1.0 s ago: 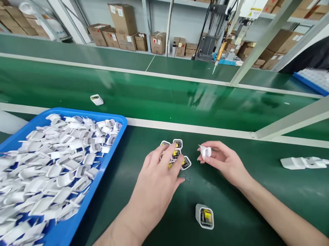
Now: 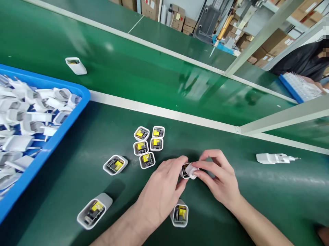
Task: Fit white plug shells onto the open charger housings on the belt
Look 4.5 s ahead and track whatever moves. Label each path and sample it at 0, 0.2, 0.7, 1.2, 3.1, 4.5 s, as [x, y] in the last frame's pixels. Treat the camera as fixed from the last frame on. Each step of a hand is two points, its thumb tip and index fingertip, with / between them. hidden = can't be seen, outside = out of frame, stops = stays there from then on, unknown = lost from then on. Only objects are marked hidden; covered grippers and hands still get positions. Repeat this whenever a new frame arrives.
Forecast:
white plug shell: [192, 171] [194, 173] [193, 174] [197, 175] hidden [256, 154]
white plug shell: hidden hidden hidden hidden [18, 146] [200, 176]
white charger housing: [186, 170] [186, 170] [185, 173] [190, 173] hidden [248, 154]
white charger housing: [76, 66] [76, 66] [76, 66] [76, 66] [76, 66] [189, 180]
left hand: [180, 178]/[190, 162] [181, 178]/[188, 163] [181, 176]/[188, 163] [181, 178]/[188, 164] [19, 147]/[41, 141] [191, 188]/[184, 175]
right hand: [197, 170]/[193, 166] [198, 176]/[192, 167] [193, 173]/[185, 169] [194, 174]/[188, 169] unknown

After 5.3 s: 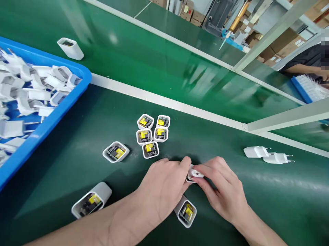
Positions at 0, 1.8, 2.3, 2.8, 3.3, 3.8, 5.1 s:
white plug shell: [196, 174] hidden hidden hidden [268, 157] [268, 157] hidden
white plug shell: hidden [46, 101] [206, 118] [252, 156] [190, 181] [188, 179] hidden
white charger housing: [190, 176] hidden hidden hidden [252, 156] [252, 156] hidden
white charger housing: [70, 49] [70, 49] [138, 71] [195, 180] [184, 187] hidden hidden
left hand: [185, 176]/[184, 176] [53, 117]/[64, 102] [143, 80]/[152, 66] [188, 178]/[185, 168] [182, 182]/[181, 177] [182, 180]/[181, 176] [26, 108]/[33, 95]
right hand: [197, 178]/[193, 173] [205, 151]/[205, 128] [206, 117]/[203, 116] [244, 152]/[246, 148] [190, 183]/[186, 178] [188, 181]/[186, 182] [200, 161]/[204, 135]

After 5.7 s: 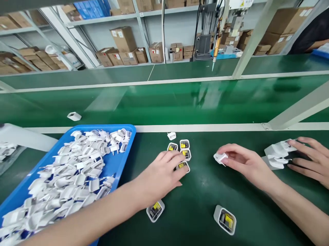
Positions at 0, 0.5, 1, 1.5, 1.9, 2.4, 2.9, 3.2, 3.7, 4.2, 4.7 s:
white plug shell: [220, 159] [225, 158] [223, 173] [223, 172] [223, 172] [220, 173] [222, 175] [223, 177] [222, 173] [241, 166] hidden
white charger housing: [182, 167] [214, 175] [216, 175] [218, 173] [217, 175] [218, 177] [219, 178] [217, 178] [214, 177] [234, 167] hidden
white charger housing: [161, 173] [161, 173] [161, 173] [161, 173] [161, 173] [161, 173] [161, 173] [161, 173] [161, 173] [164, 173] [177, 178]
left hand: [179, 178]/[186, 170] [212, 182]/[215, 171] [212, 178]/[216, 176] [218, 177]/[217, 173] [218, 178]/[219, 175] [220, 178]/[221, 169] [219, 179]/[222, 168] [218, 178]/[223, 167] [199, 181]/[206, 164] [160, 179]/[159, 174] [127, 148]/[131, 148]
right hand: [222, 159]/[218, 153] [231, 163]/[228, 150] [227, 176]/[222, 173] [228, 175]/[222, 172] [226, 175]/[219, 170] [223, 174]/[215, 171] [226, 176]/[220, 176] [227, 175]/[222, 181] [224, 173]/[222, 177] [257, 164]/[261, 149] [195, 155]/[196, 146]

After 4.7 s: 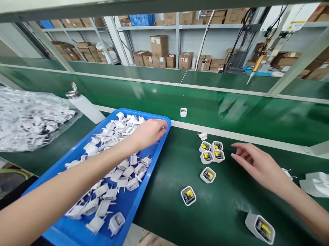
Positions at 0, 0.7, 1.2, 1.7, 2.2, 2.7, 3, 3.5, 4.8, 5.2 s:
white plug shell: [203, 136] [237, 138] [267, 154] [257, 156] [240, 163] [240, 164] [239, 163] [278, 166] hidden hidden
white charger housing: [217, 146] [222, 148] [225, 149] [241, 152] [237, 164] [237, 165] [237, 163] [267, 166] hidden hidden
white charger housing: [184, 112] [184, 112] [184, 112] [184, 112] [184, 112] [184, 112] [184, 112] [184, 112] [271, 127] [236, 166]
left hand: [168, 132]/[169, 133] [236, 134]/[252, 128] [232, 146]/[227, 146] [249, 159]/[248, 151] [237, 166]/[235, 162] [237, 166]/[235, 161] [238, 169]/[239, 159] [212, 160]/[214, 150] [137, 146]/[144, 140] [146, 140]/[145, 138]
right hand: [232, 154]/[230, 147] [247, 133]/[242, 134] [269, 150]/[259, 143] [267, 156]/[261, 146] [248, 160]/[244, 160] [247, 160]/[243, 163] [246, 160]/[246, 164] [277, 166]/[283, 170] [259, 121]/[266, 125] [235, 175]/[227, 156]

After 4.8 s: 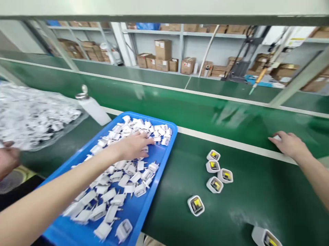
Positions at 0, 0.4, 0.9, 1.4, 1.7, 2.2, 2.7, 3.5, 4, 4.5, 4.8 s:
white plug shell: hidden [152, 142] [271, 161] [279, 159] [277, 163] [253, 166] [254, 167] [252, 169] [313, 179] outside outside
white charger housing: [278, 138] [245, 177] [249, 173] [249, 173] [251, 172] [245, 167] [246, 167] [248, 171] [302, 179] outside outside
white charger housing: [225, 176] [225, 176] [225, 176] [225, 176] [225, 176] [225, 176] [225, 176] [225, 176] [225, 176] [225, 176] [237, 172]
left hand: [146, 151]/[152, 144] [156, 145]/[155, 143] [293, 170]/[279, 166] [261, 174]/[250, 164] [256, 181]/[246, 171] [253, 174]/[244, 166] [251, 173]/[244, 166] [248, 170]/[242, 167] [247, 151]/[227, 148] [267, 159]/[253, 151] [239, 178]/[236, 172]
right hand: [264, 131]/[271, 136] [243, 185]/[235, 165] [274, 172]/[274, 158] [280, 166]/[277, 157] [280, 166]/[274, 158] [256, 169]/[256, 164] [255, 168]/[253, 165] [253, 167]/[251, 168] [304, 174]/[314, 173] [255, 166]/[253, 159] [265, 174]/[261, 167]

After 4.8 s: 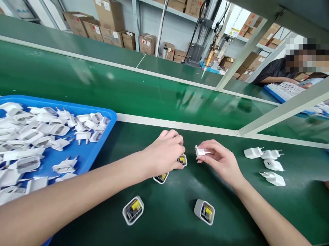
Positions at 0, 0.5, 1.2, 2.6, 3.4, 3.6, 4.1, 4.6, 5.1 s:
white plug shell: [200, 152] [197, 161] [195, 163] hidden [255, 154] stops
white plug shell: hidden hidden hidden hidden hidden hidden [108, 131] [193, 146] [205, 138]
white charger housing: [181, 161] [191, 163] [193, 168] hidden [249, 155] stops
white charger housing: [162, 142] [162, 142] [162, 142] [162, 142] [162, 142] [162, 142] [162, 142] [174, 146] [186, 151]
left hand: [183, 167]/[180, 161] [193, 165]/[190, 162] [192, 165]/[188, 164] [80, 144]/[88, 135] [78, 137]/[75, 139] [89, 148]/[96, 133] [116, 136]/[115, 131] [194, 153]/[190, 134] [188, 154]/[189, 148]
right hand: [202, 158]/[200, 151] [201, 165]/[196, 162] [197, 163]/[193, 164] unknown

